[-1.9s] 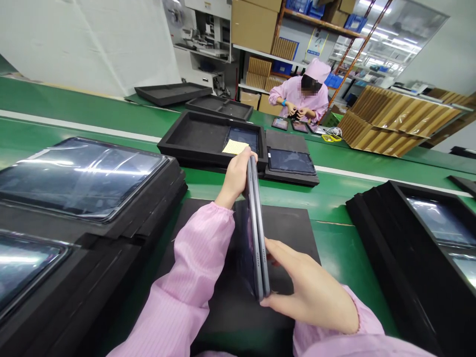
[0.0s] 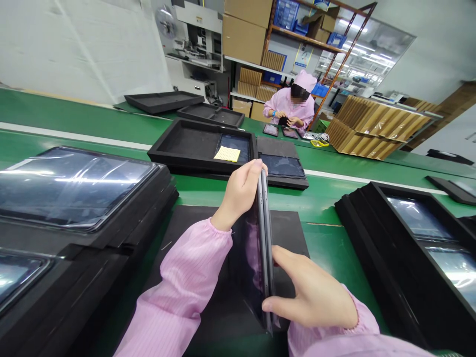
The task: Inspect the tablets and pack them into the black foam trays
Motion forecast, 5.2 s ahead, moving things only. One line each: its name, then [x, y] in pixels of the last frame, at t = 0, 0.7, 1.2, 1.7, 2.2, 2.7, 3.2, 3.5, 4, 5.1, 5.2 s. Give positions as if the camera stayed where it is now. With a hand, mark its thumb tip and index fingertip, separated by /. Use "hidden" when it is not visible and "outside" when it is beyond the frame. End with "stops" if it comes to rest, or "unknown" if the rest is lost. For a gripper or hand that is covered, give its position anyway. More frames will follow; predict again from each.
gray tablet with protective film: [266, 248] [272, 259] [280, 260] [270, 228] [269, 236] [276, 233] [279, 232] [282, 233] [287, 234] [281, 263] [285, 268]
gray tablet with protective film: [256, 248] [261, 258] [269, 257] [257, 229] [254, 237] [259, 233] [262, 233] [265, 234] [269, 238] [265, 264] [267, 269]
left hand: [263, 158]/[264, 179] [272, 167]/[274, 191] [273, 179]/[286, 197] [239, 143]/[246, 167] [253, 163]/[256, 185] [265, 158]/[263, 184] [269, 157]/[267, 184] [273, 160]/[270, 185] [280, 166]/[275, 187] [276, 181]/[272, 205] [275, 181]/[272, 205]
right hand: [262, 303]/[258, 272] [247, 294]/[260, 279] [264, 254]/[272, 262] [271, 253]/[267, 255] [251, 264]/[247, 252] [251, 266]/[258, 263] [251, 264]/[270, 274] [253, 266]/[271, 277] [257, 266]/[276, 278] [290, 267]/[273, 247] [293, 260]/[277, 230]

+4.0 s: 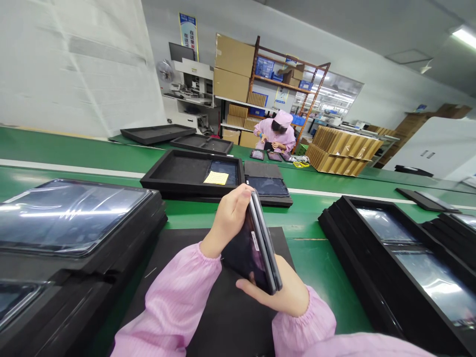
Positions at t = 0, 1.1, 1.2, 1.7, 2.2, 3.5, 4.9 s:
gray tablet with protective film: [265, 243] [258, 267] [258, 267] [264, 272] [251, 267] [225, 259] [267, 286]
gray tablet with protective film: [249, 248] [244, 269] [243, 269] [248, 270] [237, 272] [213, 264] [252, 290]
left hand: [252, 186]/[252, 203] [246, 197]/[250, 218] [246, 197]/[250, 218] [223, 190]/[246, 200] [219, 181]/[228, 205] [192, 169]/[213, 199] [277, 235]/[282, 201]
right hand: [242, 280]/[259, 288] [269, 273]/[254, 257] [270, 265]/[256, 240] [247, 291]/[238, 254] [241, 336]/[238, 289] outside/[225, 317] [272, 235]/[263, 214]

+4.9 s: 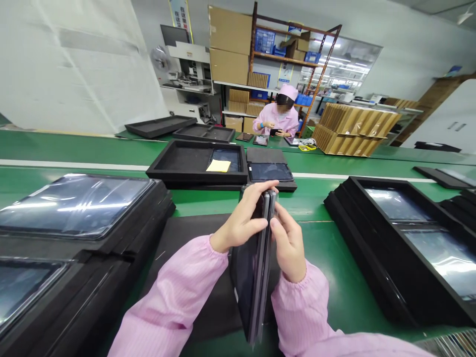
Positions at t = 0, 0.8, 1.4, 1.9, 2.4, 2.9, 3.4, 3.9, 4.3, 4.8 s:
gray tablet with protective film: [263, 263] [263, 272] [262, 272] [258, 273] [249, 241] [243, 229] [204, 259] [230, 278] [224, 262] [234, 259]
gray tablet with protective film: [248, 266] [250, 272] [249, 274] [246, 276] [239, 243] [232, 231] [189, 257] [224, 281] [218, 267] [199, 264]
left hand: [271, 215]/[278, 183] [277, 238]/[286, 202] [274, 236]/[285, 208] [252, 214]/[268, 185] [233, 170]/[239, 187] [219, 166]/[229, 185] [210, 170]/[214, 192] [188, 251]/[221, 260] [208, 297]/[211, 274] [210, 297]/[212, 283]
right hand: [268, 216]/[261, 197] [273, 224]/[263, 208] [273, 230]/[265, 210] [252, 243]/[263, 203] [246, 275]/[247, 215] [241, 268]/[236, 215] [246, 235]/[252, 202] [252, 259]/[250, 261] [249, 248]/[258, 249] unknown

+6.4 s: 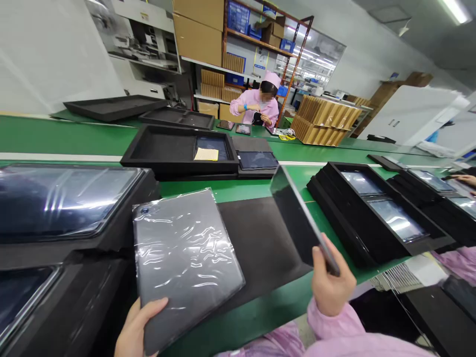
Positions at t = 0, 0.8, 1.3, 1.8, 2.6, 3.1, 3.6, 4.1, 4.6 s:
gray tablet with protective film: [299, 220] [267, 242] [267, 242] [267, 242] [267, 242] [267, 242] [267, 240] [276, 248] [420, 213]
gray tablet with protective film: [186, 263] [196, 263] [202, 260] [208, 257] [212, 265] [207, 263] [203, 261] [211, 256] [323, 178]
black foam tray: [245, 248] [245, 248] [245, 248] [245, 248] [245, 248] [245, 248] [237, 253] [244, 253] [358, 197]
left hand: [170, 296]/[162, 293] [171, 322]/[173, 299] unknown
right hand: [312, 245]/[313, 235] [240, 246]/[242, 256] unknown

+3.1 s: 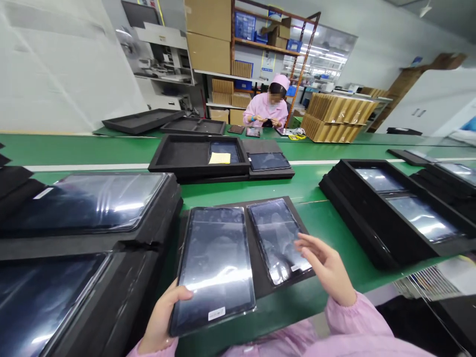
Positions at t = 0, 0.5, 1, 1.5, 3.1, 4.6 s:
gray tablet with protective film: [279, 238] [279, 238] [288, 245] [444, 209] [433, 210] [433, 210]
gray tablet with protective film: [223, 256] [220, 256] [225, 251] [330, 176] [385, 169] [385, 169]
black foam tray: [249, 253] [250, 249] [256, 249] [371, 194] [402, 191] hidden
right hand: [301, 247]/[295, 235] [296, 238]/[299, 241] [307, 244]/[313, 238] [472, 227]/[454, 217] [470, 245]/outside [253, 255]/[270, 272]

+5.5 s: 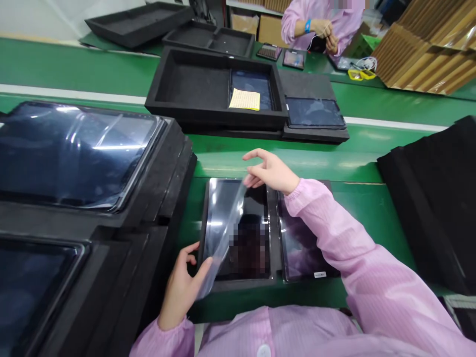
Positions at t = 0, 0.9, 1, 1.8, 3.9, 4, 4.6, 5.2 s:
gray tablet with protective film: [238, 229] [238, 229] [238, 229] [238, 229] [297, 225] [301, 235] [334, 252] [339, 238]
gray tablet with protective film: [305, 236] [305, 236] [305, 236] [305, 236] [298, 202] [303, 211] [345, 245] [352, 235]
left hand: [208, 256]/[197, 246] [279, 255]/[271, 226] [279, 256]/[271, 226] [278, 252]/[273, 227] [270, 220]/[256, 210] [259, 221]/[254, 202] [368, 137]/[336, 158] [347, 129]/[338, 146]
right hand: [249, 171]/[244, 161] [308, 258]/[306, 266] [315, 298]/[313, 310] [338, 224]/[336, 219] [307, 221]/[305, 221] [329, 240]/[309, 228] [320, 282]/[331, 218] [436, 236]/[403, 216]

